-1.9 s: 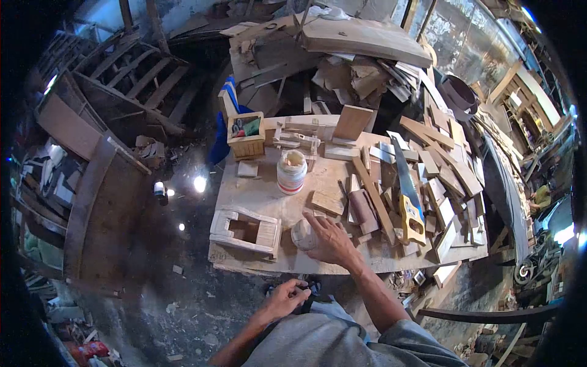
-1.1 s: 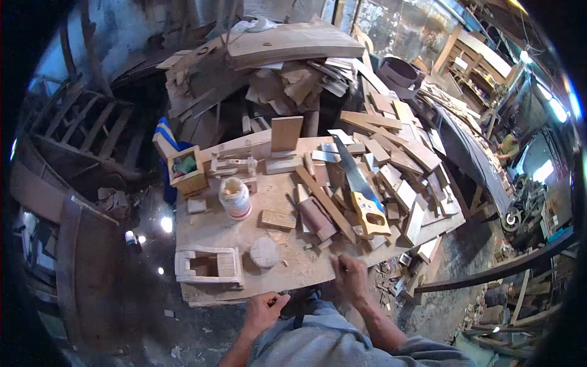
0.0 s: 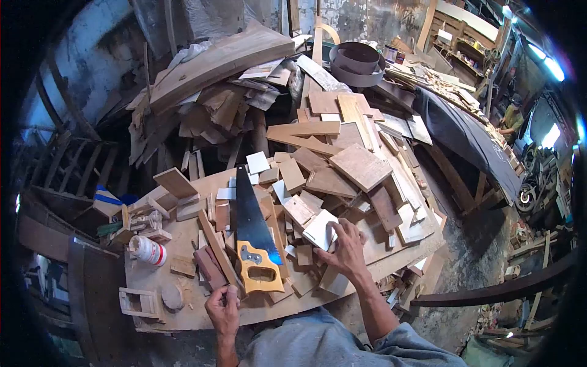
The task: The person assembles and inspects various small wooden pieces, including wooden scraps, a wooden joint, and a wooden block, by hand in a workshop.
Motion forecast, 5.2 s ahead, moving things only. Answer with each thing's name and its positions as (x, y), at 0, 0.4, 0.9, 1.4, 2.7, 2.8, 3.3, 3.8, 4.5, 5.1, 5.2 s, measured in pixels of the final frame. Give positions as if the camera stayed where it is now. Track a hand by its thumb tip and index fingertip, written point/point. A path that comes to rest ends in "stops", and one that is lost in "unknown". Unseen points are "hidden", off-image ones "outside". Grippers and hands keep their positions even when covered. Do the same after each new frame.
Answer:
white square block with a diagonal line: (321, 229) (278, 265) (284, 291) (279, 286) (217, 302) (215, 302) (205, 304) (205, 290) (211, 266) stops
handsaw with a yellow handle: (254, 231) (254, 231) (254, 231) (254, 231) (254, 231) (254, 231) (253, 233) (284, 216) (306, 204) stops
rectangular light wooden plank: (336, 278) (336, 278) (336, 278) (336, 278) (336, 278) (336, 278) (336, 278) (336, 278) (340, 269) (311, 300) (288, 310)
left hand: (231, 287)/(235, 291) (257, 293)/(255, 278) (282, 297)/(273, 281) (286, 310)/(256, 277) (212, 313)/(206, 297) (212, 316)/(210, 298) (202, 304)/(209, 297) (208, 289)/(200, 284) (208, 268)/(200, 264) (250, 294)/(244, 272) (264, 306)/(257, 273)
right hand: (317, 255)/(331, 225) (281, 295)/(290, 251) (296, 291)/(295, 276) (289, 293)/(293, 278) (220, 315)/(224, 299) (219, 318)/(222, 302) (241, 310)/(236, 289) (308, 254)/(313, 243) (337, 270)/(365, 252) (305, 293)/(279, 292) (275, 302)/(260, 298)

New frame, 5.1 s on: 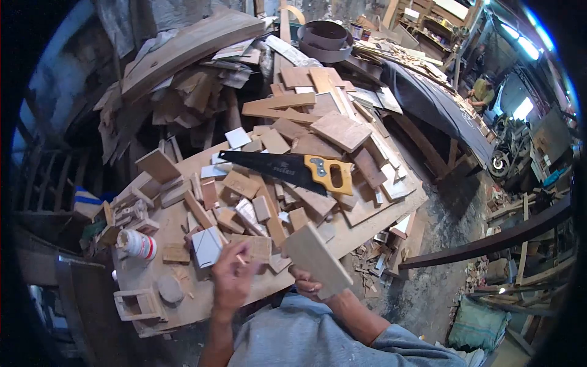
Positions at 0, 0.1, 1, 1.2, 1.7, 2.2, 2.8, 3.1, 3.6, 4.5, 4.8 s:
rectangular light wooden plank: (316, 260) (296, 274) (250, 287) (247, 287) (244, 280) (224, 285) (239, 278) (321, 244) (340, 225) (344, 225) (344, 228)
left hand: (257, 263)/(246, 241) (276, 271)/(262, 237) (229, 287)/(222, 275) (229, 289)/(218, 277) (216, 285)/(217, 280) (201, 296)/(202, 292) (221, 272)/(217, 262) (267, 259)/(261, 242) (343, 247)/(333, 224) (340, 249)/(329, 227) (341, 250)/(331, 231)
right hand: (311, 252)/(285, 256) (283, 267)/(267, 266) (251, 290)/(265, 276) (249, 288)/(261, 275) (280, 257)/(276, 243) (257, 258)/(251, 239) (262, 297)/(247, 266) (324, 268)/(334, 235) (357, 234)/(351, 216) (387, 173)/(390, 155) (366, 178)/(366, 165)

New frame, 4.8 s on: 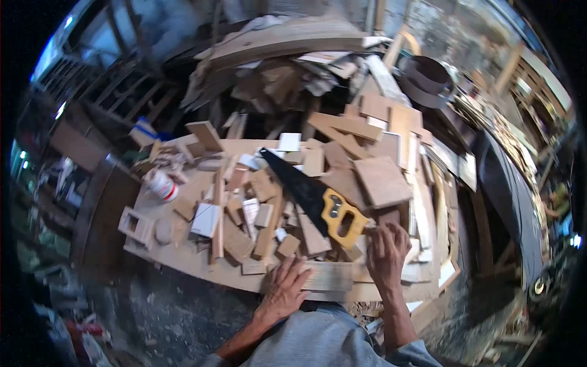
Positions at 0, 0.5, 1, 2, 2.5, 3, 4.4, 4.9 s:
rectangular light wooden plank: (323, 277) (299, 274) (280, 271) (280, 271) (280, 271) (310, 275) (334, 277) (335, 276)
round wooden disc: (163, 229) (163, 229) (163, 229) (163, 229) (161, 233) (164, 228) (323, 278) (327, 278)
left hand: (307, 294)/(309, 272) (94, 360)/(90, 353) (107, 225)/(113, 225) (187, 230)/(188, 225) (171, 241)/(163, 223) (165, 238)/(160, 214) (325, 296)/(336, 254) (322, 293)/(337, 258)
right hand: (371, 243)/(378, 230) (287, 259)/(288, 245) (234, 262)/(238, 256) (287, 286)/(290, 260) (289, 284)/(292, 261) (324, 295)/(339, 273) (348, 294)/(358, 276) (347, 294)/(355, 280)

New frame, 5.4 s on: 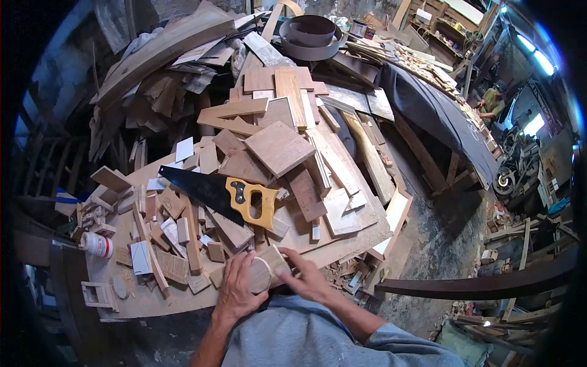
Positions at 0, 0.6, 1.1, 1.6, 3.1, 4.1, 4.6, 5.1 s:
round wooden disc: (256, 275) (266, 265) (268, 261) (255, 263) (120, 283) stops
white-faced rectangular board: (342, 214) (340, 233) (333, 244) (344, 213) (335, 214) stops
large square reddish-brown board: (280, 148) (280, 148) (280, 148) (280, 148) (280, 148) (271, 144) (341, 118) (290, 121)
left hand: (263, 289)/(253, 253) (272, 278)/(265, 245) (276, 278)/(268, 244) (272, 277)/(266, 244) (129, 292)/(109, 272) (155, 251)/(136, 233) (234, 178)/(224, 159) (233, 145)/(226, 140)
right hand: (278, 271)/(278, 253) (352, 234)/(352, 227) (367, 253)/(333, 252) (340, 236)/(354, 217) (205, 270)/(204, 251) (272, 175)/(286, 142) (373, 134)/(357, 131) (291, 162)/(308, 129)

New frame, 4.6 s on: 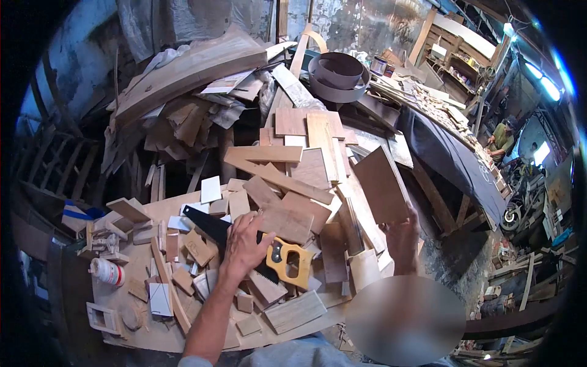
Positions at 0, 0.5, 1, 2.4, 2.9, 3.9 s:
large square reddish-brown board: (382, 186) (344, 196) (310, 219) (335, 228) (335, 228) hidden
pale grained wooden board: hidden hidden (361, 208) (302, 217) (312, 219) (294, 202)
angular plywood panel with a diagonal line: hidden hidden hidden (346, 207) (387, 190) (290, 249)
left hand: (272, 237)/(262, 216) (272, 202)/(262, 194) (289, 218)/(278, 199) (307, 229)/(294, 201) (316, 233)/(303, 207) (246, 252)/(242, 236)
right hand: (412, 206)/(395, 198) (338, 234)/(355, 199) (365, 234)/(371, 224) (362, 213)/(359, 210) (414, 204)/(414, 195) (325, 258)/(349, 226)

